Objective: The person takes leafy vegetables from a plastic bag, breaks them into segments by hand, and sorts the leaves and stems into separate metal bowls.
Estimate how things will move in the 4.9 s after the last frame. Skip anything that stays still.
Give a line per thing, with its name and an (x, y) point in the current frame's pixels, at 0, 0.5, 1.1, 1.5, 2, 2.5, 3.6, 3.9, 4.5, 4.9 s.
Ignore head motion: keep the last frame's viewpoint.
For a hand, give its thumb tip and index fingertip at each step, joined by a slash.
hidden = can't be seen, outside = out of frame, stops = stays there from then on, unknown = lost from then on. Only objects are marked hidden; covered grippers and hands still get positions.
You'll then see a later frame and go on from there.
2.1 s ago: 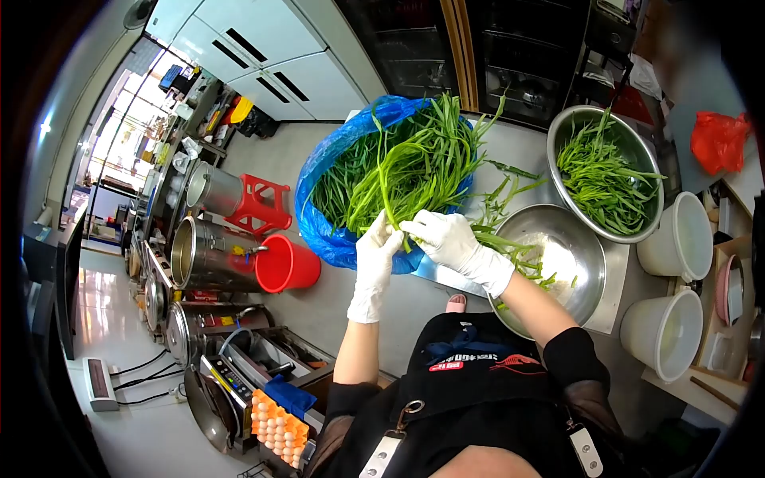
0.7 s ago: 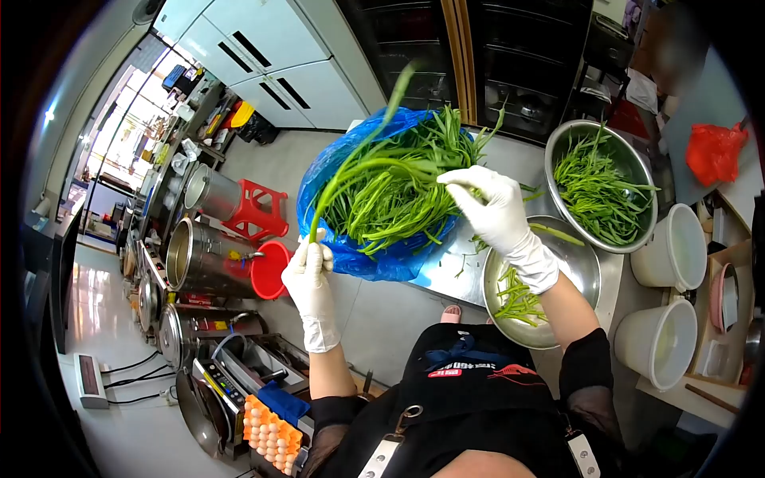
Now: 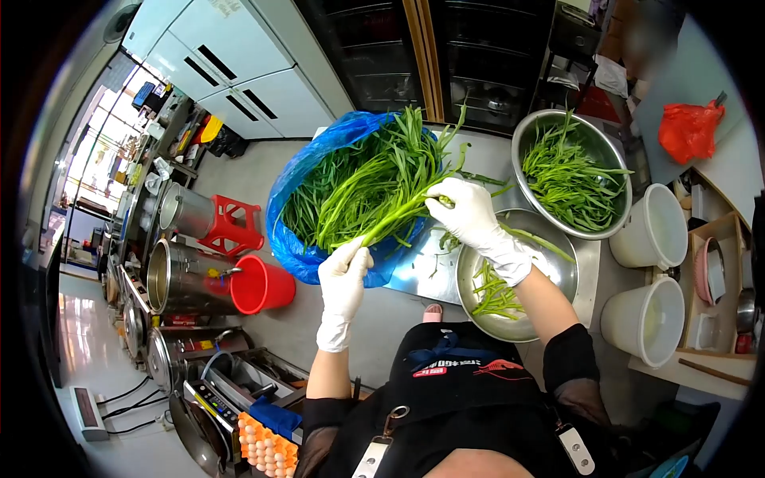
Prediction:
leafy green stalk: (412, 207) (485, 222) hidden hidden hidden hidden hidden hidden hidden hidden
bunch of leafy green segments: (512, 229) (531, 233) (544, 271) (577, 258) (541, 276) (525, 279) (442, 222) (441, 243) (419, 303) (434, 291)
leafy green stalk: hidden hidden hidden hidden (380, 224) (357, 205) (355, 206) (354, 206) (348, 214) (331, 212)
left hand: (366, 251)/(368, 237) (423, 249)/(430, 240) (479, 268)/(489, 262) (410, 249)/(409, 239) (344, 248)/(347, 239) (338, 250)/(344, 251) (358, 261)/(366, 246) (364, 253)/(370, 243) (359, 251)/(368, 245) (340, 259)/(347, 253)
right hand: (429, 203)/(430, 197) (449, 239)/(441, 226) (559, 223)/(553, 215) (611, 216)/(606, 205) (542, 214)/(536, 205) (524, 221)/(516, 226) (377, 266)/(364, 251) (372, 269)/(372, 251) (378, 266)/(381, 269) (404, 249)/(398, 251)

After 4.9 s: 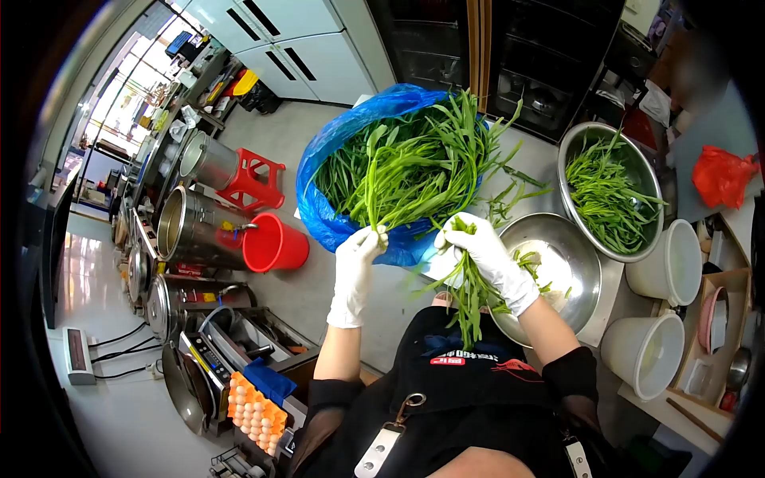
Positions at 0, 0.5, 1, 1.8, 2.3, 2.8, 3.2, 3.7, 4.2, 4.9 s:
bunch of leafy green segments: (470, 283) (479, 247) (518, 198) (536, 220) (545, 273) (682, 205) (616, 212) hidden hidden hidden
leafy green stalk: (373, 182) (374, 182) (422, 211) (511, 221) hidden hidden hidden hidden hidden hidden
left hand: (375, 232)/(382, 228) (353, 264)/(357, 259) (365, 260)/(371, 252) (437, 239)/(444, 240) (505, 241)/(509, 247) (528, 301)/(537, 280) (468, 265)/(471, 248) (436, 252)/(434, 245) (429, 249)/(426, 237) (459, 241)/(459, 226)
right hand: (447, 234)/(440, 235) (455, 194)/(451, 196) (451, 216)/(429, 194) (458, 243)/(450, 229) (528, 234)/(530, 228) (645, 186)/(643, 179) (586, 214)/(589, 204) (545, 203)/(546, 192) (484, 189)/(482, 193) (500, 205)/(490, 205)

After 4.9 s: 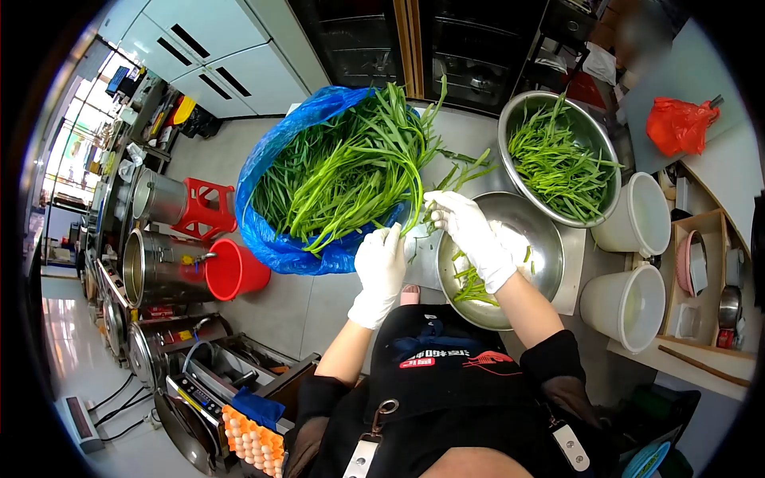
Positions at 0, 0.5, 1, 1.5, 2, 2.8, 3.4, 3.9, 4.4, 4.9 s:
leafy green stalk: (404, 171) (408, 204) (412, 218) (447, 206) (480, 259) (485, 265) (428, 227) (379, 299) (417, 287) (450, 286)
leafy green stalk: hidden hidden hidden hidden hidden (354, 213) (360, 199) (361, 199) (362, 201) (317, 185)
left hand: (402, 239)/(398, 225) (367, 269)/(380, 252) (356, 257)/(364, 235) (391, 246)/(398, 242) (427, 252)/(439, 242) (311, 252)/(310, 240) (334, 251)/(337, 240) (352, 247)/(361, 244) (362, 247)/(366, 250) (291, 233)/(303, 236)
right hand: (438, 195)/(428, 197) (429, 228)/(420, 217) (422, 223)/(418, 215) (420, 216)/(414, 206) (457, 219)/(452, 216) (469, 221)/(464, 214) (353, 248)/(339, 228) (362, 256)/(365, 249) (376, 267)/(377, 269) (411, 235)/(408, 244)

